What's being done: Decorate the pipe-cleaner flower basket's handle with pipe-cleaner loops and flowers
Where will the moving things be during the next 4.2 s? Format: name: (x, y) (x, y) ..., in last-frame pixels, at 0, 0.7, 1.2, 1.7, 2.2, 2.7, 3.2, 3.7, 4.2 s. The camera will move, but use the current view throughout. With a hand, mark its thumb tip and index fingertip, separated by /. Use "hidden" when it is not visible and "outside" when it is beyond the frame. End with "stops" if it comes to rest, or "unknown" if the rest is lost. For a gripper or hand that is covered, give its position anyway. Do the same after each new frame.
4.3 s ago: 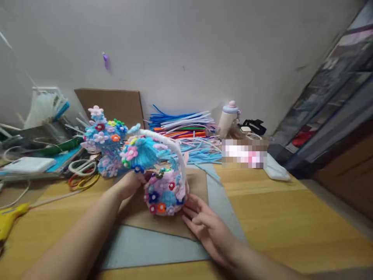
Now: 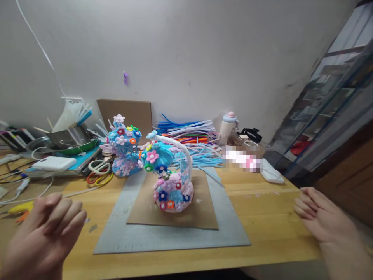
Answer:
thin string of clear beads: hidden hidden (271, 252) (241, 257) (241, 256) (241, 259) (198, 236) (213, 260) (210, 275)
right hand: (301, 188)/(304, 193) (299, 186)/(280, 189) (238, 182)/(229, 192) (218, 185)/(211, 193) (225, 183)/(219, 188) (220, 184)/(221, 189) (203, 234)/(200, 229) (192, 255)/(187, 247) (206, 236)/(196, 239)

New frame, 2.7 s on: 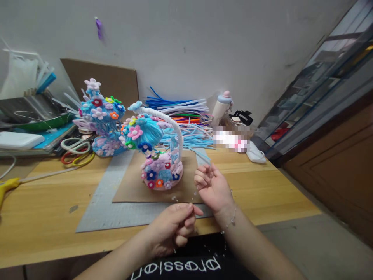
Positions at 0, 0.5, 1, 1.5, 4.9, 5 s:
thin string of clear beads: (225, 229) (185, 211) (198, 231) (195, 245) (178, 227) (171, 228)
left hand: (196, 205)/(199, 215) (186, 208)/(186, 220) (185, 215)/(187, 220) (180, 200)/(175, 214) (88, 174)/(87, 177) (108, 176)/(107, 173)
right hand: (209, 164)/(210, 168) (191, 210)/(188, 205) (179, 229)/(173, 222) (193, 212)/(184, 215) (238, 156)/(238, 159) (211, 158)/(213, 160)

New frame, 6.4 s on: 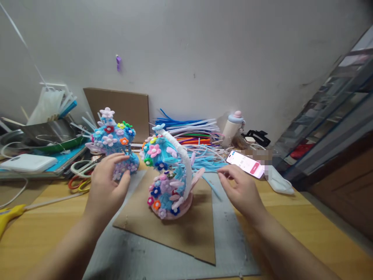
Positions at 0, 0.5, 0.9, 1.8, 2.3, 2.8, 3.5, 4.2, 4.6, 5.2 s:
pipe-cleaner flower basket with white arched handle: (169, 177) (166, 177) (170, 176) (173, 172) stops
thin string of clear beads: (175, 272) (117, 219) (118, 218) (121, 216) (125, 211) (128, 213) (126, 215) (125, 217) (125, 217) (185, 278)
left hand: (128, 171)/(129, 160) (148, 131)/(152, 125) (149, 157)/(154, 150) (187, 176)/(186, 173) (197, 179)/(187, 180) (196, 171)/(188, 176) (188, 190)/(181, 177) (189, 182)/(185, 182) (191, 180)/(190, 182) (181, 187)/(176, 183)
right hand: (219, 177)/(216, 175) (182, 163)/(184, 160) (186, 166)/(188, 166) (185, 166)/(192, 165) (184, 167)/(191, 165) (185, 166)/(192, 163) (183, 176)/(190, 167) (189, 182)/(188, 179) (193, 177)/(192, 175) (190, 181)/(191, 177)

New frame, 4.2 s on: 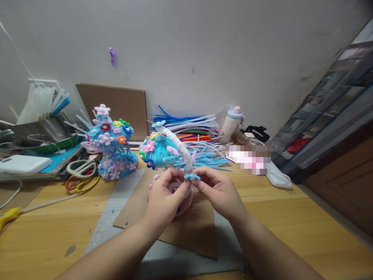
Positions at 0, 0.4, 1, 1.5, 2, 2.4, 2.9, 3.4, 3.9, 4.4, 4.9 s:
pipe-cleaner flower basket with white arched handle: (171, 171) (171, 170) (173, 171) (172, 171) (174, 175) stops
thin string of clear beads: (126, 219) (126, 218) (189, 277) outside outside (126, 232) (128, 228) stops
left hand: (190, 181)/(186, 180) (193, 178)/(191, 180) (182, 185)/(177, 182) (185, 185)/(185, 186) (168, 192)/(168, 182) (163, 148)/(169, 144) (179, 150)/(176, 149) (186, 142)/(180, 143) (181, 134)/(181, 134) (179, 148)/(179, 147) (181, 150)/(178, 146)
right hand: (191, 180)/(189, 177) (195, 175)/(193, 173) (191, 179)/(192, 175) (191, 181)/(190, 179) (200, 171)/(201, 167) (197, 152)/(194, 150) (186, 164)/(184, 154) stops

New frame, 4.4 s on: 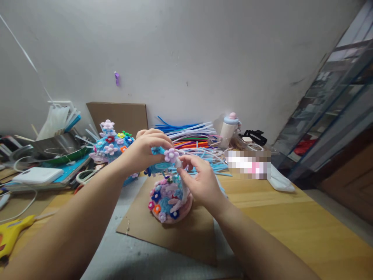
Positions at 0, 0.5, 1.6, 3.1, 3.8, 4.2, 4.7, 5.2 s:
pipe-cleaner flower basket with white arched handle: (169, 180) (169, 180) (171, 178) (176, 176) (174, 173) (171, 174) (171, 174) (171, 177)
thin string of clear beads: (128, 226) (128, 226) hidden hidden (138, 218) (137, 219) (135, 220) (133, 224)
left hand: (172, 155)/(173, 154) (174, 157)/(172, 153) (151, 192)/(151, 184) (172, 182)/(175, 173) (181, 188)/(182, 169) (178, 186)/(174, 168) (180, 188)/(174, 169) (175, 186)/(173, 175)
right hand: (178, 168)/(176, 162) (179, 169)/(176, 162) (198, 161)/(197, 154) (183, 167)/(186, 159) (185, 168)/(185, 166) (184, 177)/(180, 166) (185, 184)/(180, 164) (204, 178)/(199, 171)

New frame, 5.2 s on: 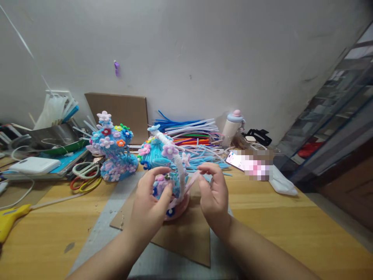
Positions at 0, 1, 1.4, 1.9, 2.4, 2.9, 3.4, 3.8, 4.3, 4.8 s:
thin string of clear beads: (122, 222) (124, 221) outside outside outside outside outside outside outside outside
left hand: (170, 184)/(169, 172) (183, 179)/(177, 175) (184, 184)/(177, 174) (169, 190)/(172, 187) (179, 195)/(177, 189) (184, 197)/(178, 200) (186, 196)/(183, 197) (185, 192)/(180, 190) (189, 191)/(181, 191) (187, 188)/(178, 187)
right hand: (202, 177)/(197, 169) (184, 170)/(184, 175) (183, 170)/(186, 175) (187, 192)/(187, 193) (187, 195)/(184, 194) (185, 192)/(183, 193) (185, 189)/(183, 192) (192, 186)/(190, 184) (189, 182)/(186, 183) (189, 185)/(188, 184)

